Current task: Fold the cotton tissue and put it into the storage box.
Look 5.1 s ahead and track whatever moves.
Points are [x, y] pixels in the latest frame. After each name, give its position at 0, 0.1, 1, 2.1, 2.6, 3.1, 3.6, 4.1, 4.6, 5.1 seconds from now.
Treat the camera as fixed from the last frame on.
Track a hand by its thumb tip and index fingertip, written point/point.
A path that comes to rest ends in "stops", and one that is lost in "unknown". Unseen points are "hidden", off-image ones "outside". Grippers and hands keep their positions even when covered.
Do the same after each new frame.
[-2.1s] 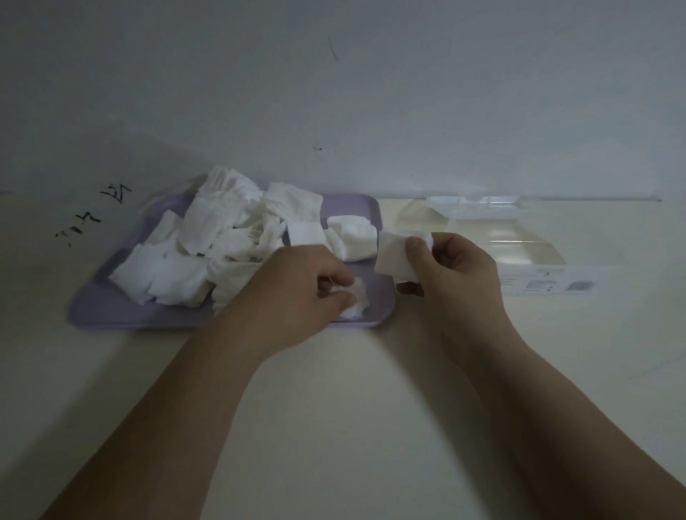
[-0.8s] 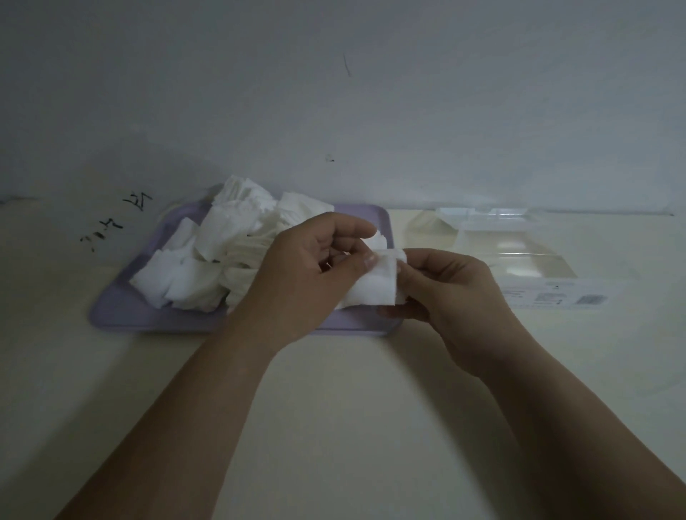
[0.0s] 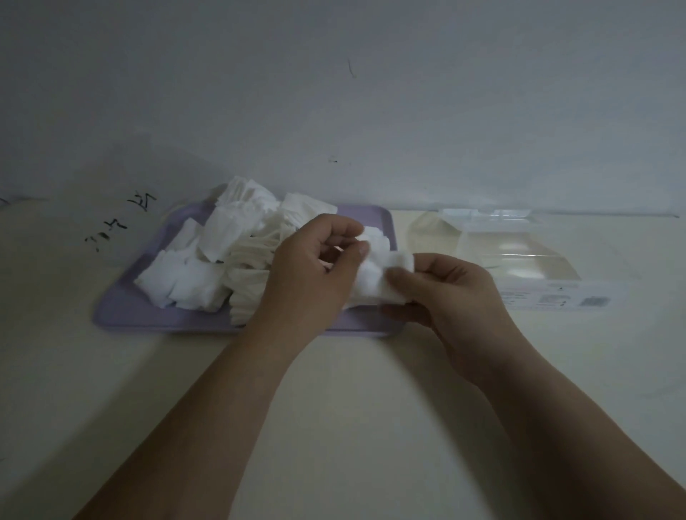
white cotton tissue stack: [388, 276] [407, 264] [410, 265] [411, 265] [397, 268] [387, 273] [400, 267] [402, 263] [384, 277] [384, 279]
white cotton tissue: [360, 292] [360, 292] [360, 258] [344, 256] [382, 276] [379, 275] hidden hidden hidden hidden
square white cotton tissue: hidden hidden hidden [365, 365] [365, 365] [365, 365] [365, 365] [391, 310] [381, 278] hidden
left hand: [361, 250]/[363, 237] [355, 268]/[359, 261] [337, 253]/[340, 259] [341, 258]/[357, 240] [375, 265]/[377, 227] [373, 265]/[377, 233] [374, 329]/[360, 312] [380, 297]/[370, 291] [367, 269]/[362, 264] [373, 282]/[370, 263]
right hand: [394, 276]/[390, 270] [420, 264]/[414, 257] [424, 264]/[421, 258] [425, 264]/[421, 259] [402, 269]/[394, 258] [397, 270]/[386, 266] [410, 266]/[408, 262] [414, 264]/[412, 260] [403, 277]/[387, 269] [395, 278]/[389, 261]

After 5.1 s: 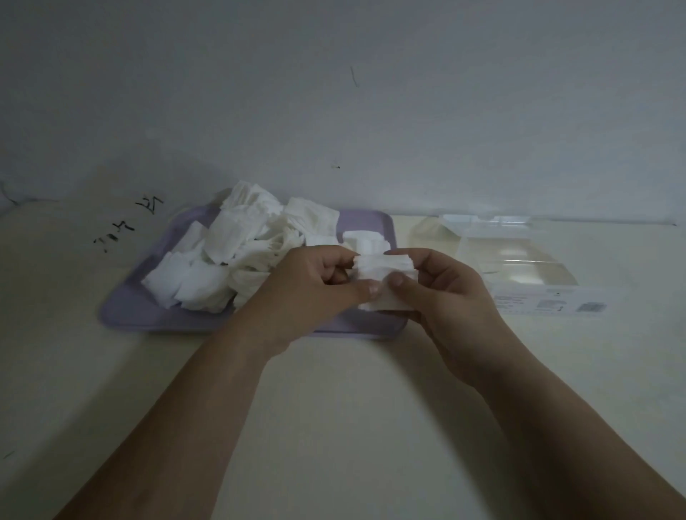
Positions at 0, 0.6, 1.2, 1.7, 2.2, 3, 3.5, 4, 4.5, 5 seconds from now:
white cotton tissue stack: [384, 282] [393, 267] [527, 239] [494, 249] [491, 250] [486, 253] stops
white cotton tissue stack: [325, 251] [325, 251] [325, 251] [325, 251] [325, 251] [381, 230] [391, 259] [384, 263] [390, 270] [391, 276]
left hand: [373, 285]/[371, 267] [378, 280]/[390, 279] [474, 254]/[471, 246] [496, 261]/[485, 250] [466, 269]/[469, 255] [352, 225]/[364, 227] [363, 250]/[377, 254] [379, 259]/[382, 275] [365, 268]/[373, 264] [370, 265]/[382, 270]
right hand: [395, 282]/[389, 265] [388, 289]/[402, 228] [526, 235]/[528, 253] [501, 266]/[493, 263] [514, 261]/[491, 240] [379, 263]/[389, 239] [409, 256]/[393, 251] [392, 286]/[375, 260] [407, 256]/[395, 262] [406, 261]/[401, 253]

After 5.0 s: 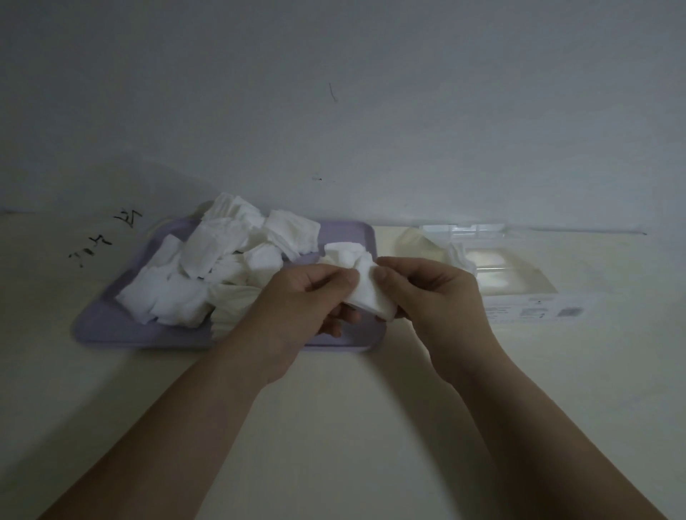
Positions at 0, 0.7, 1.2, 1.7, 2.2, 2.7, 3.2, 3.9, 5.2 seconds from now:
white cotton tissue stack: [369, 288] [383, 279] [387, 282] [387, 284] [354, 296] [358, 291] [343, 303] [346, 310] [365, 286]
white cotton tissue: hidden [337, 272] [346, 279] [348, 290] [351, 297] hidden hidden hidden hidden
left hand: [347, 279]/[360, 283] [326, 278]/[317, 284] [329, 281]/[339, 259] [337, 286]/[334, 252] [347, 282]/[347, 271] [342, 283]/[339, 262] [332, 326]/[330, 308] [331, 279]/[320, 307] [350, 303]/[364, 280]
right hand: [382, 274]/[378, 266] [401, 275]/[398, 277] [390, 277]/[388, 272] [388, 282]/[384, 274] [375, 287]/[358, 278] [372, 290]/[370, 268] [367, 303]/[350, 276] [363, 310]/[353, 283] [370, 286]/[376, 290]

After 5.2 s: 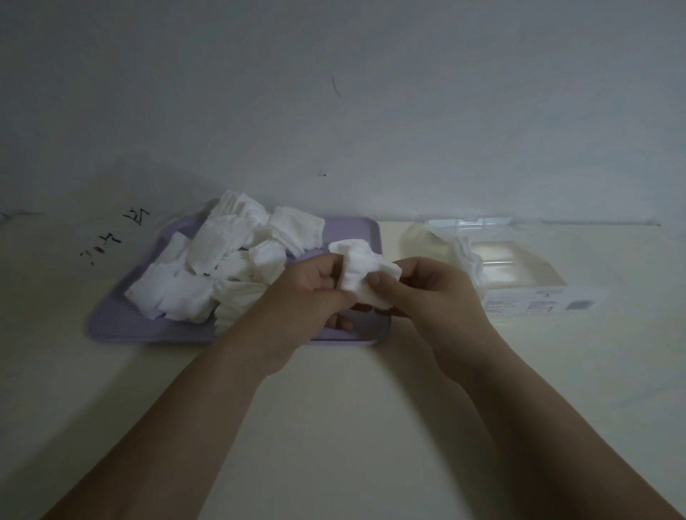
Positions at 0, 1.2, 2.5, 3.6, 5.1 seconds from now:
white cotton tissue stack: [370, 280] [369, 273] [368, 268] [484, 250] [472, 252]
white cotton tissue stack: [349, 247] [349, 247] [349, 247] [349, 247] [368, 289]
left hand: [354, 297]/[368, 274] [360, 265]/[359, 259] [368, 280]/[375, 255] [488, 264]/[465, 241] [344, 270]/[361, 276]
right hand: [374, 280]/[381, 283] [387, 269]/[383, 270] [381, 286]/[372, 241] [498, 264]/[492, 262] [374, 289]/[369, 274]

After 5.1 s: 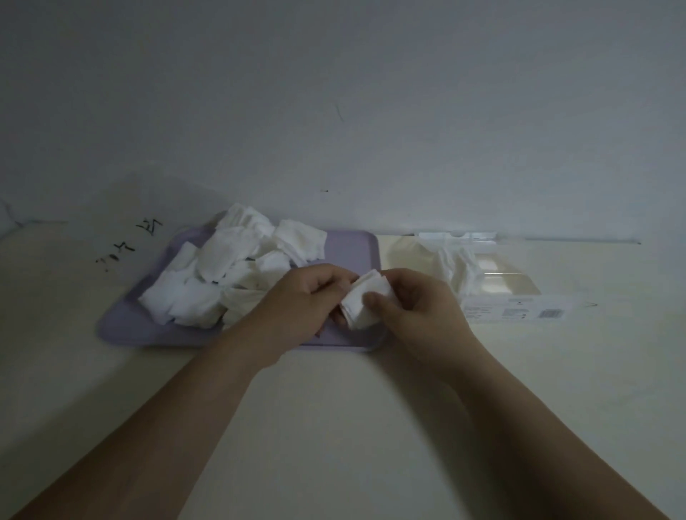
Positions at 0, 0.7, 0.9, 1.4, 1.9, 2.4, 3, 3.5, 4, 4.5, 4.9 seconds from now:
white cotton tissue stack: [367, 299] [371, 287] [372, 288] [378, 279] [369, 287] [348, 265] [361, 291] [361, 295] [356, 293] [351, 293] [365, 294]
white cotton tissue: hidden hidden hidden [335, 286] [332, 312] stops
left hand: [345, 280]/[361, 286] [344, 293]/[357, 288] [341, 292]/[358, 285] [337, 295]/[343, 278] [344, 279]/[348, 290] [319, 261]/[321, 274] [338, 285]/[339, 282] [345, 285]/[341, 286] [342, 280]/[338, 286] [352, 285]/[340, 288] [353, 295]/[339, 272]
right hand: [373, 298]/[368, 284] [390, 280]/[386, 276] [389, 279]/[389, 281] [395, 274]/[395, 281] [388, 279]/[387, 281] [403, 275]/[402, 281] [381, 287]/[375, 287] [375, 285]/[366, 289] [376, 287]/[363, 292] [372, 299]/[357, 290] [378, 283]/[379, 291]

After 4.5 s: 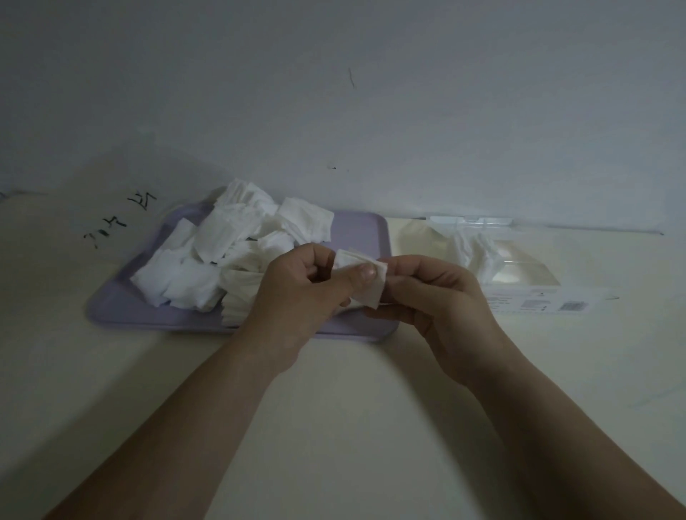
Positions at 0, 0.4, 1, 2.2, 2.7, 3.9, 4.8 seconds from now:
white cotton tissue stack: [360, 279] [375, 281] [376, 283] [400, 278] [400, 278] [382, 304] [377, 308]
white cotton tissue: [349, 302] [349, 302] [349, 302] [366, 317] [364, 315] [366, 279] [363, 278]
left hand: [364, 271]/[349, 274] [364, 281]/[349, 257] [343, 259]/[351, 260] [361, 313]/[356, 300] [346, 309]/[350, 297] [350, 272]/[355, 261] [349, 263]/[353, 251]
right hand: [386, 287]/[371, 276] [392, 270]/[393, 279] [382, 280]/[391, 247] [413, 276]/[411, 262] [412, 277]/[411, 262] [392, 271]/[380, 291] [386, 292]/[371, 290]

